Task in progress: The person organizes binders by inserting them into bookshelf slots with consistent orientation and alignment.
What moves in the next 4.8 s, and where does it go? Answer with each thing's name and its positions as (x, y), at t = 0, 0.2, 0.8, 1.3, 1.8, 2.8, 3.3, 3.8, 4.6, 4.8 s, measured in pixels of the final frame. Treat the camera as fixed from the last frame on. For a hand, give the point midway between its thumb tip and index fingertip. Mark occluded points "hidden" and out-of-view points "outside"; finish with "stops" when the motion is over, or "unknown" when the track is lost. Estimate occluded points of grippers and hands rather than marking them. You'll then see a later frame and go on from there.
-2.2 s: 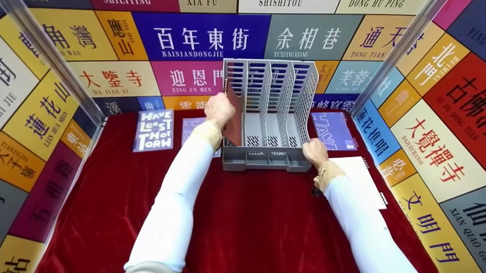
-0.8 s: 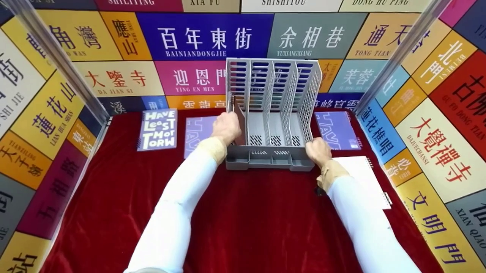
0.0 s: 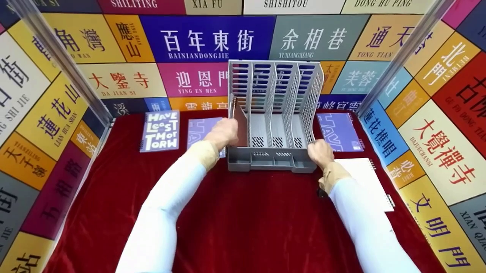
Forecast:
left hand: (237, 135) (239, 134) (239, 129) (241, 129) (240, 126) (216, 124) (192, 131) (172, 144) (163, 149) (161, 149)

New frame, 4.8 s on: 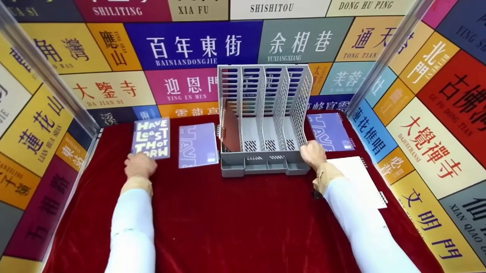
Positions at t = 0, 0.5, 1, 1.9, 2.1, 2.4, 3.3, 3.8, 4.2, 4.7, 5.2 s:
purple notebook with bold white lettering: (151, 139) (151, 139) (151, 139) (145, 149) (143, 151) (142, 151) (146, 153) (142, 156) (142, 152) stops
left hand: (152, 158) (149, 156) (148, 161) (142, 173) (134, 169) (128, 166) (127, 170) (129, 165) (138, 157) (137, 151) unknown

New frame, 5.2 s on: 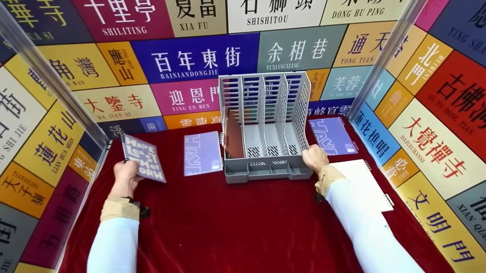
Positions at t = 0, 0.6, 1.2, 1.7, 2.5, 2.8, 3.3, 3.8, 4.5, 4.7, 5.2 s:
purple notebook with bold white lettering: (146, 159) (148, 158) (155, 151) (163, 144) (188, 138) (199, 136) (224, 141) (239, 142) (250, 138) (251, 134) (253, 125)

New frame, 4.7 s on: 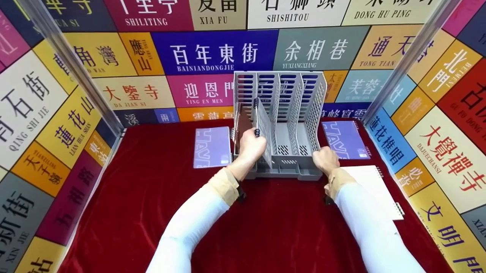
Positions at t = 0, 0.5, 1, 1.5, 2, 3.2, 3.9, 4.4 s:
purple notebook with bold white lettering: (263, 131) (265, 122) (266, 118) (263, 117) (263, 124) (264, 128) stops
left hand: (268, 134) (270, 126) (271, 122) (270, 121) (271, 129) (270, 136) (272, 137) (267, 137)

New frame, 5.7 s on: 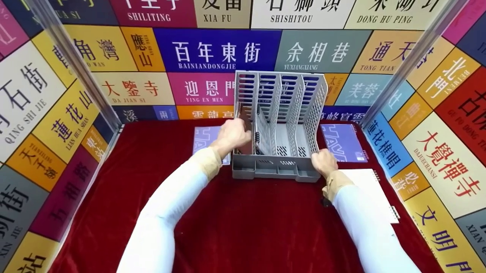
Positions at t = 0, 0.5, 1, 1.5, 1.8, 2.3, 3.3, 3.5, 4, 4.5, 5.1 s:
left hand: (251, 130) (228, 127) (219, 145) (222, 150) (226, 150) (229, 152) (230, 150) (231, 150) (228, 149) (227, 153) (215, 146)

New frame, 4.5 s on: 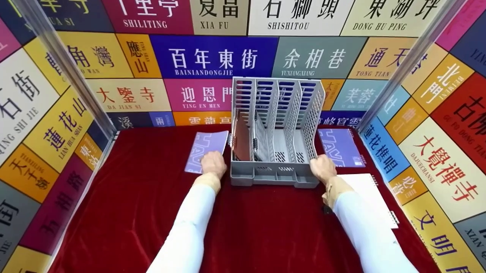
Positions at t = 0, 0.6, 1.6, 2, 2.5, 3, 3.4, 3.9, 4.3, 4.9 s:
light purple notebook with outlined HAVE lettering: (207, 150) (200, 146) (187, 133) (185, 132) (191, 131) (195, 130) (208, 128) (216, 129) (224, 130) (226, 130)
left hand: (224, 159) (213, 152) (195, 143) (192, 141) (194, 136) (195, 132) (206, 130) (212, 129) (219, 128) (222, 127)

